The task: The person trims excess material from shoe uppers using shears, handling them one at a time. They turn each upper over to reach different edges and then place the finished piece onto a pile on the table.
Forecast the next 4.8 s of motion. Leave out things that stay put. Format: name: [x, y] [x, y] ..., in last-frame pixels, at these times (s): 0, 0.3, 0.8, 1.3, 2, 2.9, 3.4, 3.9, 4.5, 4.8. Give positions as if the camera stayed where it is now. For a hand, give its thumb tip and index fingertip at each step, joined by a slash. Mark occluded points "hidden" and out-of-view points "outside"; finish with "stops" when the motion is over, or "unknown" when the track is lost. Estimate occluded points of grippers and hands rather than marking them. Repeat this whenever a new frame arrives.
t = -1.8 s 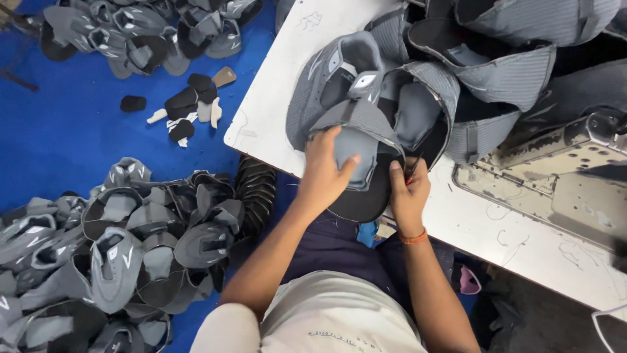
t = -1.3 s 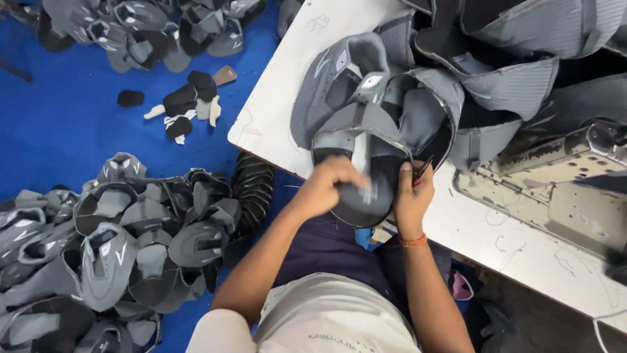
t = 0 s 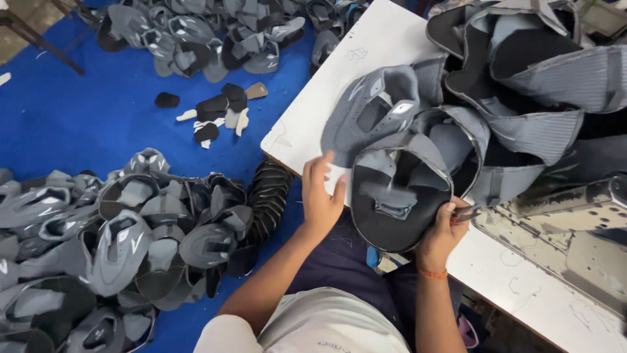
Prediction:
grey shoe upper with black lining: [400, 191] [392, 194] [381, 224] hidden hidden hidden hidden hidden hidden hidden
grey shoe upper with black lining: [372, 111] [372, 111] [372, 111] [372, 111] [365, 166] [376, 169] stops
small red-handled thread snips: [465, 214] [456, 212] [469, 213] [471, 211] hidden [390, 196] [382, 204] [380, 202] [379, 197] [369, 193]
left hand: [349, 174]/[339, 157] [370, 180]/[348, 149] [344, 186]/[355, 162] [354, 56]/[352, 20] [359, 185]/[365, 175] [365, 193]/[357, 178] [357, 197]/[361, 193] [364, 201]/[363, 198] [346, 184]/[344, 182] [352, 190]/[347, 184]
right hand: [451, 203]/[447, 201] [444, 202]/[443, 199] [456, 201]/[445, 201] [460, 199]/[451, 197] [436, 195]/[430, 194] [387, 206]/[402, 199] [382, 216]/[394, 208] [380, 212]/[393, 205] [376, 207]/[390, 201] [365, 204]/[381, 198]

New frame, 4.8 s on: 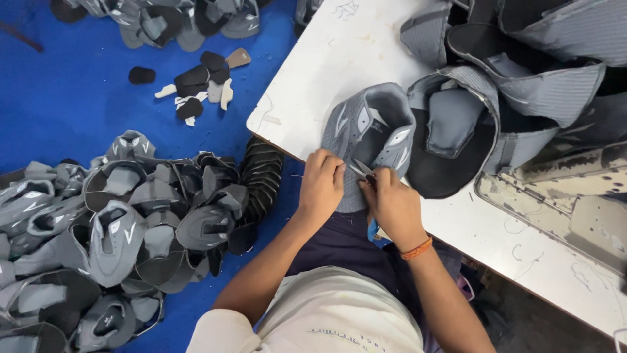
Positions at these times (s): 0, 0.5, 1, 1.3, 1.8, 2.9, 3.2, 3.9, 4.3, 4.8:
grey shoe upper with black lining: [368, 142] [370, 146] [369, 144] [368, 143] [365, 144] [366, 148] [366, 153] [377, 156] [370, 155] [376, 162]
small red-handled thread snips: [364, 172] [361, 170] [359, 167] [359, 170] [362, 167] [446, 174] [440, 170] [389, 170] [377, 172] [365, 184]
left hand: [347, 170]/[341, 165] [336, 170]/[339, 170] [340, 174]/[339, 173] [341, 176]/[339, 176] [328, 120]/[326, 119] [367, 150]/[365, 148] [336, 138]/[348, 142] [337, 155]/[345, 122] [360, 187]/[355, 180] [349, 165]/[344, 165]
right hand: [362, 184]/[377, 176] [362, 180]/[375, 180] [359, 178]/[371, 175] [357, 180]/[370, 174] [359, 177]/[374, 170] [431, 171]/[430, 165] [423, 170]/[423, 165] [387, 177]/[391, 169] [372, 183]/[379, 180] [365, 195]/[381, 188]

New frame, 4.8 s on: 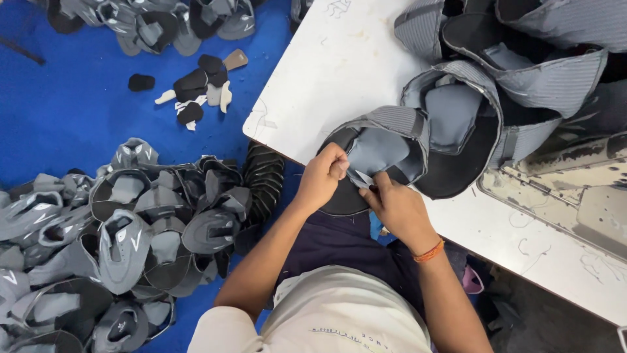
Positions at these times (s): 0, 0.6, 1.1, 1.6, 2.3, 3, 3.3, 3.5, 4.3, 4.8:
small red-handled thread snips: [362, 180] [375, 172] [358, 173] [359, 170] [360, 169] [362, 173] [366, 169] [362, 151] [364, 139] [442, 173]
left hand: [345, 162]/[341, 163] [330, 156]/[334, 151] [341, 165]/[337, 163] [339, 159]/[338, 160] [340, 134]/[338, 119] [364, 138]/[364, 116] [342, 125]/[344, 121] [344, 122]/[340, 120] [347, 132]/[346, 130] [383, 163]/[383, 139]
right hand: [362, 192]/[379, 184] [371, 178]/[388, 174] [354, 182]/[373, 173] [357, 180]/[373, 176] [359, 179]/[374, 170] [357, 181]/[373, 172] [361, 178]/[375, 172] [358, 164]/[374, 156] [360, 145]/[369, 145] [421, 174]/[441, 173]

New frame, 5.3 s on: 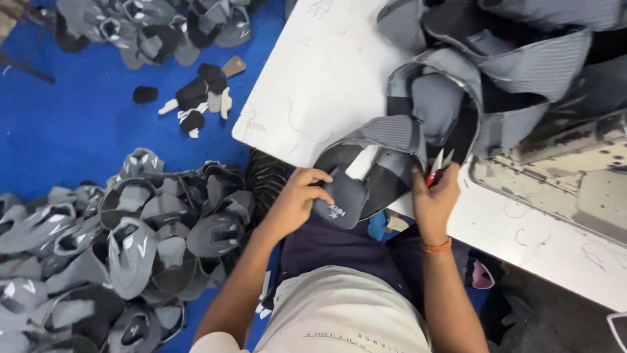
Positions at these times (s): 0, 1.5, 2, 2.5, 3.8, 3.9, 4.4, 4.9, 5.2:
grey shoe upper with black lining: [370, 169] [357, 158] [297, 111] [338, 156] hidden hidden hidden hidden hidden
grey shoe upper with black lining: [436, 110] [436, 110] [436, 110] [436, 110] [451, 141] [445, 142] [399, 178] [380, 193] [358, 167]
small red-handled thread snips: [437, 169] [420, 163] hidden hidden [506, 206] [513, 215] [486, 207] [491, 216] [473, 216]
left hand: [310, 199]/[329, 202] [393, 180]/[380, 145] [352, 181]/[335, 168] [358, 209]/[338, 184] [436, 172]/[439, 134] [438, 189]/[437, 151] [391, 234]/[392, 195] [344, 181]/[346, 177] [330, 190]/[336, 180]
right hand: [416, 168]/[430, 167] [405, 166]/[421, 158] unknown

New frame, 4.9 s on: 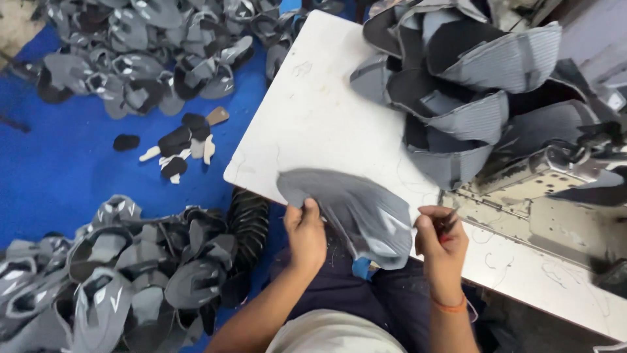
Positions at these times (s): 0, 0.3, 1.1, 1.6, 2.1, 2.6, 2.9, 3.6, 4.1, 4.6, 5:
grey shoe upper with black lining: [351, 214] [330, 192] [354, 191] [347, 191] [339, 182] [343, 183] [344, 182] [344, 181] [344, 177] [346, 182] [345, 184]
small red-handled thread snips: [446, 226] [433, 228] [384, 217] [369, 206] [336, 209] [334, 198] [346, 201] [374, 207] [377, 206] [346, 214] [355, 207]
left hand: [317, 207]/[320, 203] [305, 215]/[311, 206] [365, 196]/[360, 190] [307, 177]/[308, 187] [296, 171]/[300, 182] [303, 174]/[306, 184] [335, 200]/[329, 188] [335, 192]/[332, 190] [350, 209]/[347, 204] [335, 191]/[329, 189] [331, 191]/[327, 191]
right hand: [428, 219]/[424, 212] [414, 216]/[414, 210] [377, 229]/[392, 215] [363, 215]/[376, 201] [339, 219]/[354, 205] [334, 208]/[344, 205] [374, 204]/[372, 201] [370, 216]/[378, 212] [377, 216]/[382, 209] [345, 225]/[357, 213] [356, 219]/[363, 215]

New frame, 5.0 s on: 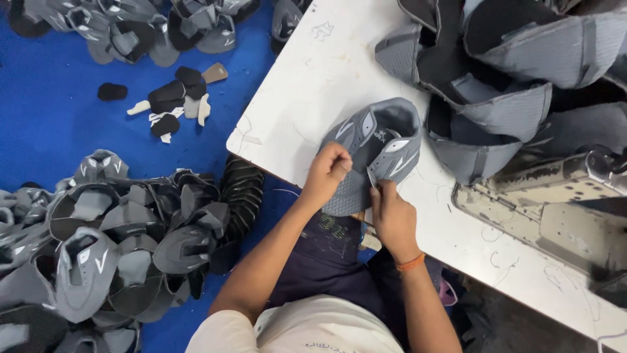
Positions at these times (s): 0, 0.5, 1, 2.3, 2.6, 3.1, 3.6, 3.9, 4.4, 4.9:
grey shoe upper with black lining: [368, 154] [364, 153] [372, 159] [365, 168] [362, 171] [372, 172] stops
small red-handled thread snips: [373, 179] [408, 179] [404, 178] [409, 190] [418, 199] [386, 194] [371, 198] [366, 200] [380, 191] [357, 191]
left hand: [350, 161]/[345, 161] [332, 216]/[335, 181] [340, 203]/[341, 190] [353, 191]/[348, 190] [318, 165]/[314, 153] [364, 187]/[362, 185] [362, 181]/[357, 181] [361, 183]/[357, 182] [330, 169]/[323, 164] [345, 180]/[342, 181]
right hand: [373, 192]/[380, 188] [411, 188]/[402, 181] [406, 187]/[399, 179] [388, 187]/[406, 178] [401, 188]/[413, 182] [385, 203]/[393, 196] [371, 208]/[384, 206] [372, 208]/[381, 206] [374, 201]/[385, 198] [356, 201]/[374, 196]

